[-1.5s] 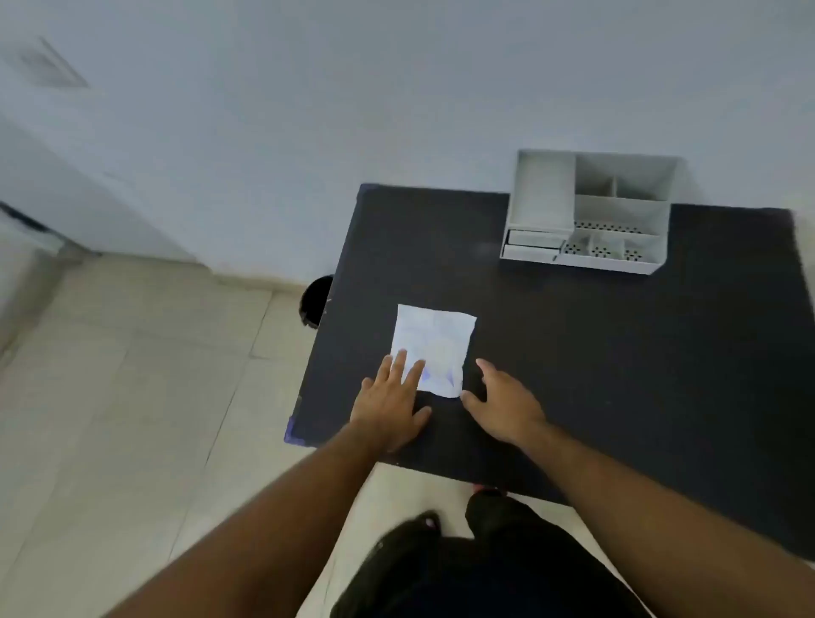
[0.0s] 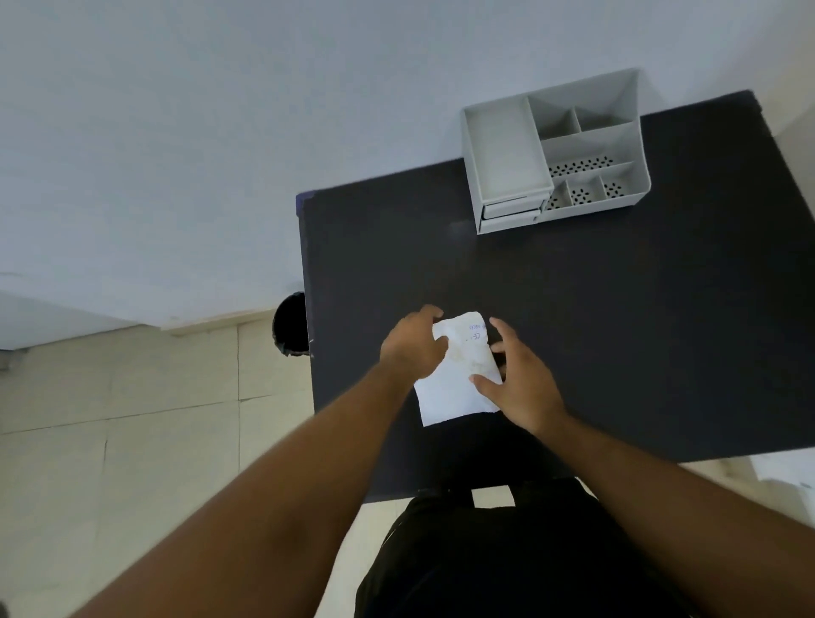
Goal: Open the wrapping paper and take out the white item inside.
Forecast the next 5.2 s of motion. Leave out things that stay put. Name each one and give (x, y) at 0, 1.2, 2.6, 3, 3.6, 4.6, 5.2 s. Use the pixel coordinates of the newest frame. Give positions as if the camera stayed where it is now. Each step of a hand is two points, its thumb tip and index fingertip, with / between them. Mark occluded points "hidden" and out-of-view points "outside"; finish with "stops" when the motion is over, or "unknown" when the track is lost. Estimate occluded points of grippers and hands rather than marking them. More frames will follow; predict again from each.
white wrapping paper with blue print: (456, 368) (457, 362) (446, 347) (464, 354) (461, 360) (441, 339) (454, 340)
left hand: (444, 337)/(437, 313) (455, 377)/(430, 334) (476, 360)/(481, 370) (457, 347)/(462, 362) (412, 329)/(415, 327) (383, 393)/(390, 383) (399, 328)/(404, 337)
right hand: (469, 376)/(493, 322) (489, 330)/(488, 333) (492, 335)/(495, 332) (523, 337)/(516, 345) (509, 331)/(507, 327) (507, 368)/(493, 362) (491, 325)/(498, 314)

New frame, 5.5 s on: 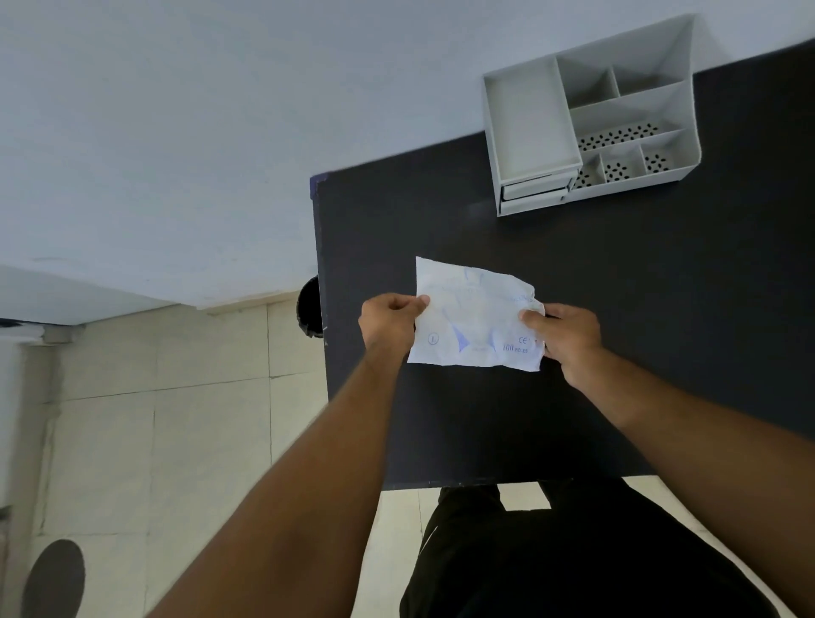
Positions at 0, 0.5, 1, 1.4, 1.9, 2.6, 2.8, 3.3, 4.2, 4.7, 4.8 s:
white wrapping paper with blue print: (475, 317) (487, 335) (522, 346) (511, 353) (456, 355) (455, 317) (458, 312) (465, 315) (476, 326) stops
soft white plastic-wrapped item: hidden hidden hidden hidden hidden (490, 341) (487, 342) (506, 336) (527, 339) (536, 339) (538, 341)
left hand: (423, 295)/(419, 307) (452, 270)/(436, 287) (492, 268)/(474, 287) (456, 266)/(444, 288) (419, 333)/(406, 333) (480, 368)/(464, 304) (476, 372)/(464, 304) (478, 371)/(464, 309) (483, 368)/(473, 315) stops
right hand: (522, 313)/(528, 311) (524, 311)/(524, 318) (538, 309)/(534, 326) (539, 306)/(537, 327) (487, 325)/(482, 338) (500, 344)/(509, 321) (486, 341)/(493, 333) (526, 324)/(528, 326) (540, 342)/(542, 326) (545, 348)/(555, 323) (540, 350)/(551, 324)

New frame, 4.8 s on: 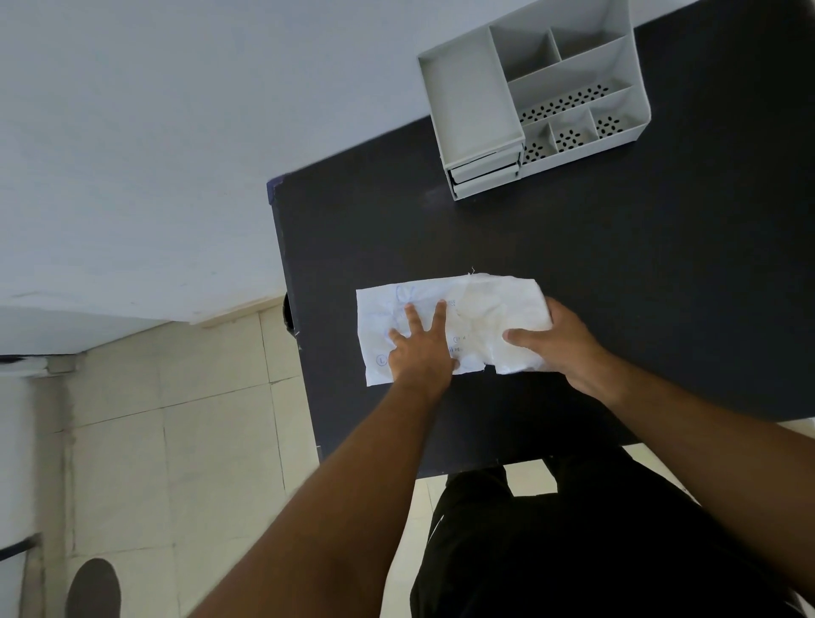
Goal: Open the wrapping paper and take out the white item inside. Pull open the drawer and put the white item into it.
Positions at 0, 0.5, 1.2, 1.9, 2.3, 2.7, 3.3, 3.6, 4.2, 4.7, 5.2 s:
soft white plastic-wrapped item: (503, 324) (508, 312) (524, 286) (447, 255) (386, 259) (386, 256) (404, 273) (404, 265) (409, 265) (400, 240) (396, 242)
left hand: (455, 358)/(439, 302) (455, 358)/(436, 299) (456, 358)/(436, 299) (449, 277)/(450, 277) (392, 280)/(385, 275) (396, 278)/(389, 269) (435, 292)/(419, 277) (423, 282)/(409, 271) (426, 271)/(396, 264) (415, 241)/(389, 247) (409, 247)/(388, 250)
right hand: (504, 333)/(516, 305) (513, 329)/(524, 299) (530, 307)/(538, 277) (461, 266)/(467, 245) (428, 297)/(445, 272) (425, 292)/(431, 264) (448, 260)/(419, 241) (426, 292)/(459, 231) (426, 289)/(438, 251) (478, 194)/(477, 197) (478, 163)/(475, 169)

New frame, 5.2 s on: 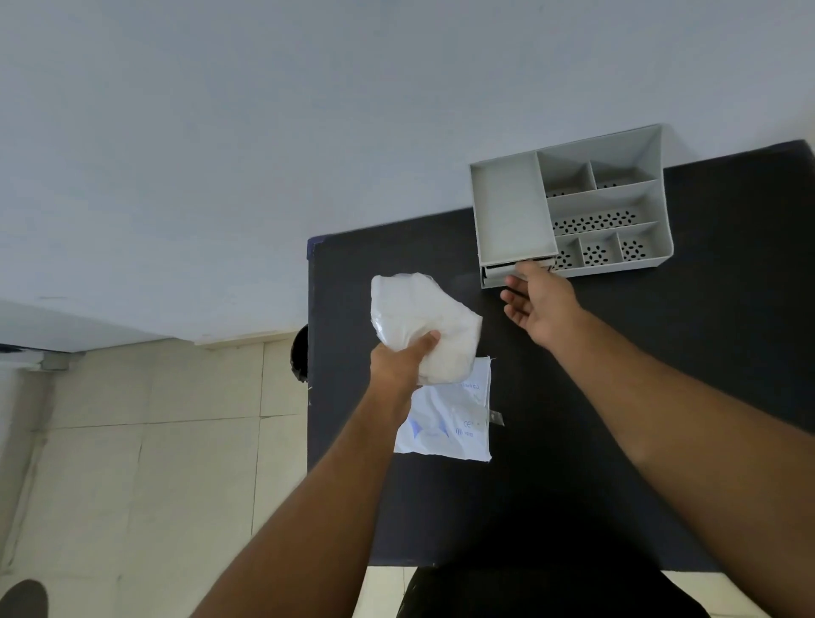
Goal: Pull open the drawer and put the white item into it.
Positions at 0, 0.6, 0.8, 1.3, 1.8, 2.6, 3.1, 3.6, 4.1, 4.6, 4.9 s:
soft white plastic-wrapped item: (425, 325) (428, 343) (428, 349) (442, 361) (458, 359) (505, 329) (524, 312) (523, 314) (520, 308) stops
gray plastic organizer drawer: (517, 271) (524, 313) (525, 318) (556, 294) stops
left hand: (438, 333)/(416, 330) (441, 348)/(425, 344) (441, 355)/(423, 351) (449, 370)/(439, 361) (470, 373)/(457, 355) (507, 330)/(473, 305) (522, 315)/(480, 297) (512, 308)/(479, 303) (528, 298)/(480, 303) (504, 307)/(483, 295) (495, 297)/(483, 295)
right hand: (513, 267)/(509, 272) (529, 350)/(522, 358) (532, 351)/(524, 355) (505, 350)/(488, 367) (461, 372)/(480, 350) (525, 334)/(538, 288) (550, 315)/(559, 290) (551, 316)/(559, 291) (535, 300)/(545, 281) (547, 315)/(555, 283) (547, 301)/(560, 282)

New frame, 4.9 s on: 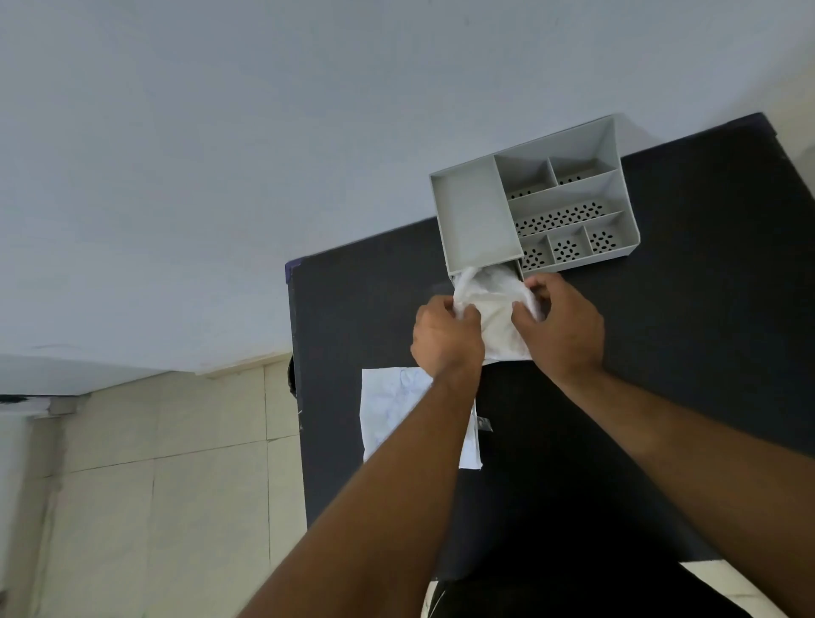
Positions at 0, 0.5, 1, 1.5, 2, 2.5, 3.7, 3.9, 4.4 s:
gray plastic organizer drawer: (495, 308) (495, 308) (495, 308) (495, 308) (495, 308) (495, 308) (473, 313) (472, 310) (470, 301)
left hand: (466, 305)/(455, 304) (463, 285)/(456, 301) (494, 323)/(464, 301) (499, 341)/(457, 304) (503, 354)/(485, 319) (498, 371)/(475, 302) (497, 355)/(471, 290) (496, 354)/(470, 291) (490, 345)/(470, 288)
right hand: (516, 304)/(527, 284) (523, 316)/(521, 303) (513, 314)/(518, 299) (512, 347)/(517, 308) (511, 342)/(512, 344) (503, 334)/(504, 298) (492, 337)/(506, 292) stops

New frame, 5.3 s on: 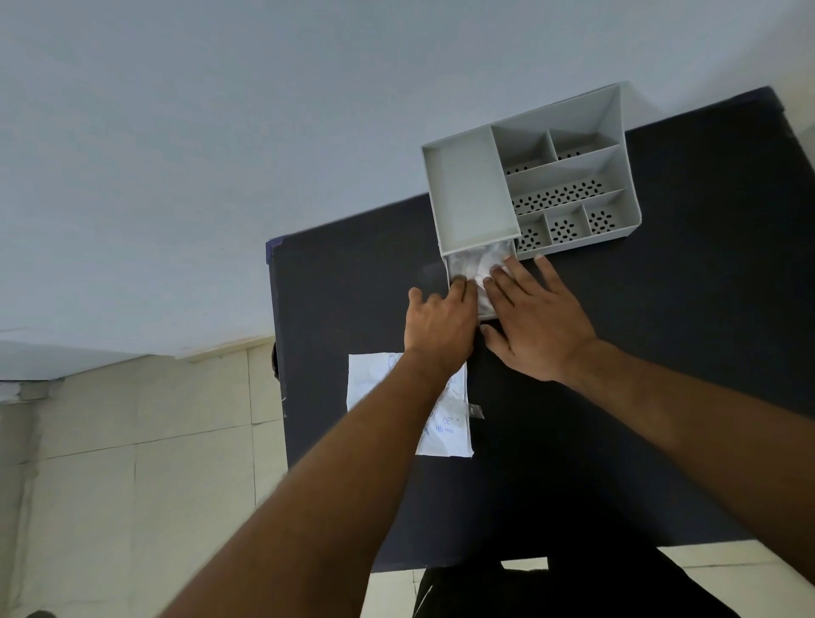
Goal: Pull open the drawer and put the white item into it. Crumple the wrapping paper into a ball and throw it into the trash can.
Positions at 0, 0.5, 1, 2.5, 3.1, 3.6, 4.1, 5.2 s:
white wrapping paper with blue print: (443, 418) (443, 418) (443, 418) (443, 418) (443, 418) (443, 418) (443, 418) (305, 518)
soft white plastic-wrapped item: (481, 271) (478, 273) (485, 263) (487, 256) hidden hidden hidden hidden
gray plastic organizer drawer: (484, 280) (483, 282) (487, 273) (487, 264) (488, 254) stops
left hand: (472, 321)/(466, 279) (471, 318)/(478, 301) (473, 300)/(482, 280) (469, 308)/(478, 275) (457, 283)/(474, 251) (453, 267)/(467, 213) (427, 388)/(427, 341) (358, 475)/(352, 480)
right hand: (485, 325)/(494, 281) (494, 321)/(494, 272) (511, 305)/(495, 264) (512, 292)/(504, 264) (510, 269)/(512, 251) (512, 252)/(494, 210) (448, 387)/(442, 334) (352, 468)/(335, 466)

